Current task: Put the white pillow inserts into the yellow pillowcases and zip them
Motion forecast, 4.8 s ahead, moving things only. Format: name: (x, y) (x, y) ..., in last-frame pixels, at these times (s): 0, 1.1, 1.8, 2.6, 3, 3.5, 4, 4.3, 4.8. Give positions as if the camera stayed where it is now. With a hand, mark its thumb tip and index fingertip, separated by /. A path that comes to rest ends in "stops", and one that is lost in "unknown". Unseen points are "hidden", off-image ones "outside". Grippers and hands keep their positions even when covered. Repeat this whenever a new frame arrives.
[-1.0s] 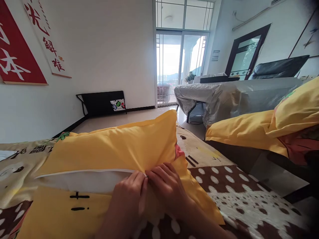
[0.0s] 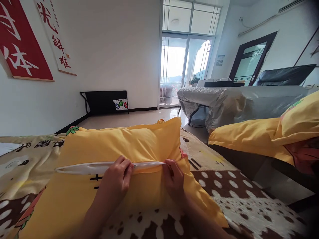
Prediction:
yellow pillowcase with white insert inside: (122, 169) (107, 180) (119, 178) (118, 177) (123, 176) (126, 174) (126, 172) (124, 174) (118, 179)
left hand: (131, 163)/(130, 175) (156, 200)/(163, 195) (132, 192)/(136, 202) (100, 198)/(102, 209) (62, 200)/(59, 214) (46, 197)/(41, 212) (46, 184)/(45, 197) (55, 185)/(62, 176) (61, 193)/(56, 204)
right hand: (166, 165)/(162, 165) (170, 182)/(165, 180) (167, 187)/(168, 194) (124, 195)/(124, 203) (132, 193)/(127, 202) (131, 196)/(125, 207) (128, 191)/(123, 201) (128, 180)/(125, 184) (141, 174)/(144, 173)

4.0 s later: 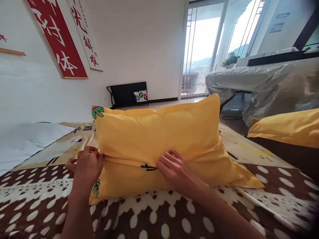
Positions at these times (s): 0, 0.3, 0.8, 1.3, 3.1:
yellow pillowcase with white insert inside: (160, 151) (160, 151) (154, 155) (163, 167) (167, 172)
left hand: (103, 152)/(102, 161) (112, 152)/(113, 147) (115, 158)/(112, 166) (96, 114)/(98, 116) unknown
right hand: (166, 165)/(161, 172) (165, 157)/(162, 160) (174, 155)/(176, 154) (218, 105)/(223, 122) (194, 117)/(190, 109)

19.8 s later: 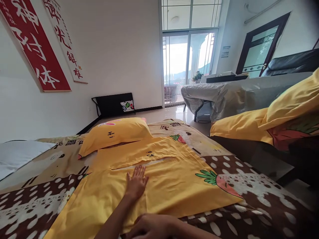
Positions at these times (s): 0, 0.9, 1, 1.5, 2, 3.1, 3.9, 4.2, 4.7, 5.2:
left hand: (146, 176)/(145, 167) (153, 188)/(155, 177) (157, 194)/(161, 181) (134, 196)/(138, 185) (101, 201)/(107, 186) (134, 182)/(135, 172) (113, 183)/(114, 174) (112, 186)/(112, 176) (108, 190)/(110, 180) (107, 189)/(108, 184)
right hand: (130, 234)/outside (183, 172)/(183, 163) (183, 171)/(183, 162) (152, 179)/(147, 170) (172, 178)/(168, 170) (143, 180)/(141, 170) (180, 164)/(177, 159) (182, 164)/(180, 159) (186, 164)/(184, 159) (185, 164)/(183, 158)

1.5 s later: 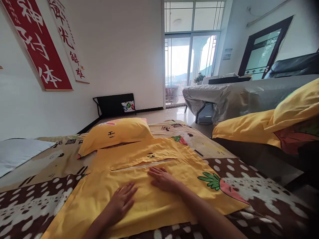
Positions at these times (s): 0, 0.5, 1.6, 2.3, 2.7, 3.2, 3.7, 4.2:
empty yellow pillowcase: (145, 182) (144, 182) (145, 182) (146, 180) (145, 179) (145, 177) (146, 178) (144, 174)
left hand: (133, 199)/(138, 187) (98, 205)/(106, 188) (134, 184)/(135, 174) (112, 186)/(112, 176) (111, 188)/(111, 178) (106, 193)/(109, 182) (105, 192)/(107, 186) (129, 165)/(130, 163)
right hand: (152, 181)/(147, 172) (173, 180)/(169, 172) (143, 182)/(141, 172) (181, 166)/(178, 160) (183, 166)/(181, 161) (187, 166)/(185, 161) (187, 166)/(184, 160) (151, 157)/(149, 153)

